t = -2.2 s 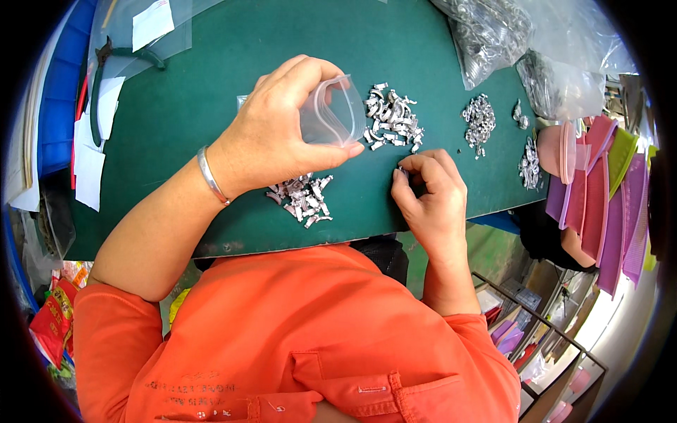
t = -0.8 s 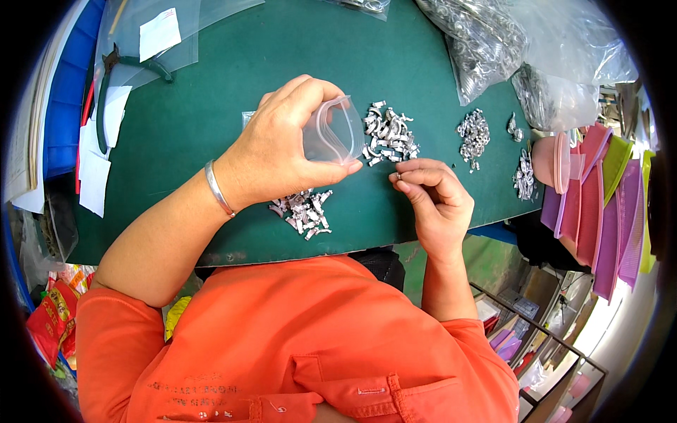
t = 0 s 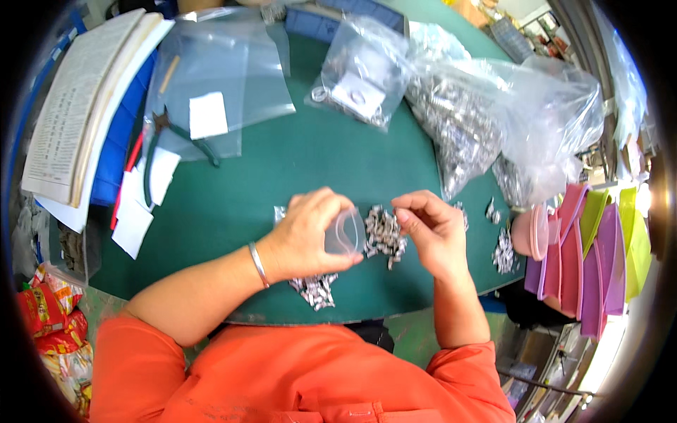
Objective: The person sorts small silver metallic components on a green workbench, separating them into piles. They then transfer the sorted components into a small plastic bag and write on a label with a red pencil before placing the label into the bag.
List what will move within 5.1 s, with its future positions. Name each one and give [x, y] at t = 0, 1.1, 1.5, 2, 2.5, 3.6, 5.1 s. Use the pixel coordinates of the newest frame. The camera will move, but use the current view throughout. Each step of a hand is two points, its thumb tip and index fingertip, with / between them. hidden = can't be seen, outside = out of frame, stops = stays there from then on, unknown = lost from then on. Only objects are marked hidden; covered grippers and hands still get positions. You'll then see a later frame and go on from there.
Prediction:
right hand: [398, 211]/[397, 196] [410, 259]/[411, 252] [415, 269]/[418, 264] [404, 277]/[404, 270] [402, 268]/[405, 264] [392, 252]/[396, 246] [410, 264]/[412, 258]

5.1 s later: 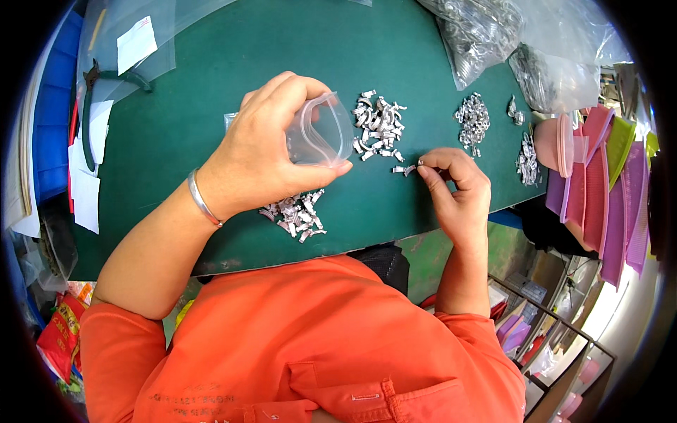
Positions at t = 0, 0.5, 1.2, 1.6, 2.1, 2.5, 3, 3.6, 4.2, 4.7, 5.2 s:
bunch of curved silver components: [379, 126] [379, 126] [379, 126] [379, 126] [379, 126] [379, 126] [379, 126] [379, 126] [379, 126] [370, 115] [371, 98]
right hand: [422, 170]/[425, 163] [411, 180]/[416, 168] [412, 152]/[409, 142] [404, 137]/[405, 131] [382, 165]/[384, 151] [417, 163]/[412, 152] [380, 182]/[381, 167] [364, 144]/[363, 124] [393, 147]/[396, 140] [389, 125]/[385, 110] [421, 139]/[405, 124]

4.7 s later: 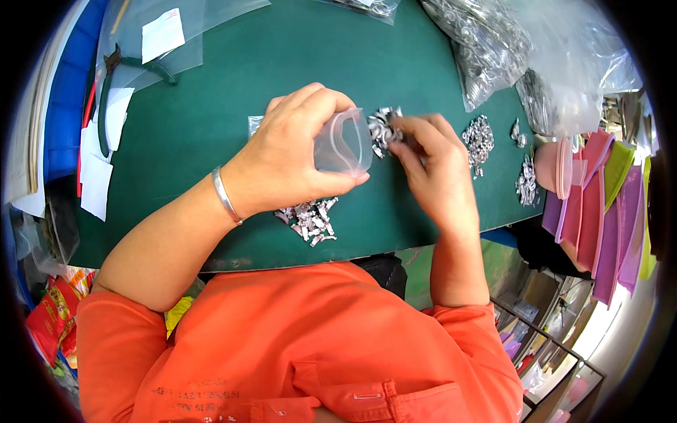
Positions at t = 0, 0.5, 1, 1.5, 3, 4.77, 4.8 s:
bunch of curved silver components: [385, 130] [389, 102] stops
right hand: [401, 141]/[398, 126] [429, 156]/[416, 141] [403, 166]/[406, 158] [387, 159]/[387, 139] [407, 138]/[411, 131] [407, 157]/[409, 150] [408, 155]/[410, 149]

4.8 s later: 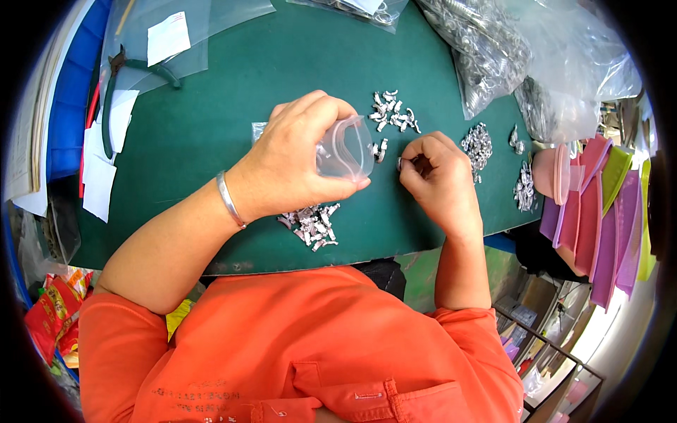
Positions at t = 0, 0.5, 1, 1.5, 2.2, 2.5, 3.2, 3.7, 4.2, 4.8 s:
right hand: [408, 162]/[410, 156] [407, 167]/[404, 156] [388, 154]/[392, 142] [376, 159]/[378, 146] [399, 157]/[402, 140] [387, 151]/[395, 140] [377, 146]/[385, 137] [377, 162]/[386, 147] [396, 152]/[397, 139] [441, 143]/[433, 133]

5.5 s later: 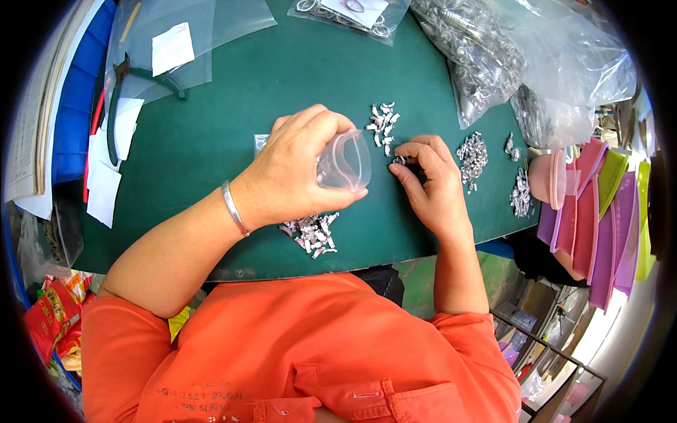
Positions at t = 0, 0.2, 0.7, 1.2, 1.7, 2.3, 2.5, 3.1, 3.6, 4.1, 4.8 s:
bunch of curved silver components: [383, 125] [383, 125] [383, 125] [383, 125] [378, 119] [375, 118] [376, 120] [386, 131] [391, 149] [425, 147] [340, 166]
right hand: [395, 168]/[401, 152] [386, 162]/[392, 145] [381, 143]/[388, 137] [391, 146]/[393, 142] [394, 129]/[393, 119] [391, 125]/[388, 115] [389, 126]/[387, 117] [375, 138]/[385, 119] [377, 146]/[392, 141] [426, 102]/[427, 123] [414, 136]/[410, 139]

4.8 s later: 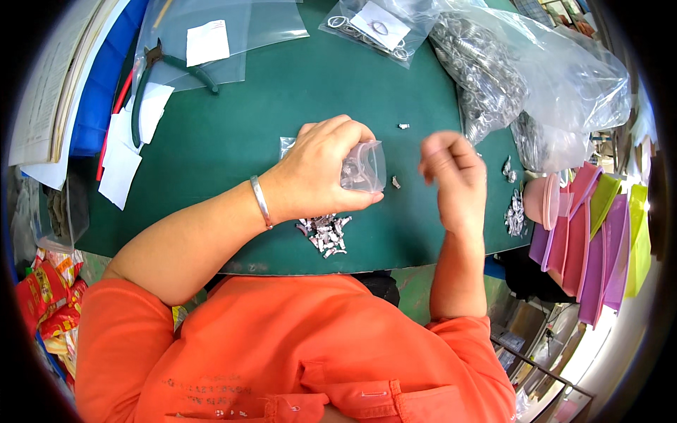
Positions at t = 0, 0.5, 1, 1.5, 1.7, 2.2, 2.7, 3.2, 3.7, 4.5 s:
small clear zip bag: [363, 168] [354, 154] [330, 72] [342, 70] stops
red pencil: [113, 118] [113, 118] [113, 118] [113, 118] [113, 118] [122, 142] [158, 33] [442, 185] [467, 228] [461, 226]
white paper label: [120, 178] [120, 178] [120, 178] [130, 163] [128, 162] [131, 177] [132, 175] [135, 169] [242, 167] [404, 186]
bunch of curved silver components: [357, 174] [350, 152] [318, 82] stops
left hand: [369, 195]/[369, 146] [368, 174]/[363, 132] [238, 115]/[217, 82] [139, 179]/[124, 163] [137, 186]/[126, 176] [142, 196]/[128, 186] [133, 199]/[126, 183] [122, 192]/[123, 172] [201, 172]/[226, 150] [376, 219]/[401, 200]
right hand: [426, 153]/[422, 156] [372, 156]/[378, 145] [386, 61]/[388, 52] [193, 114]/[184, 106] [159, 119]/[155, 116] [142, 91]/[136, 94] [146, 58]/[146, 48] [446, 161]/[436, 148] [457, 201]/[456, 189] [440, 193]/[439, 195]

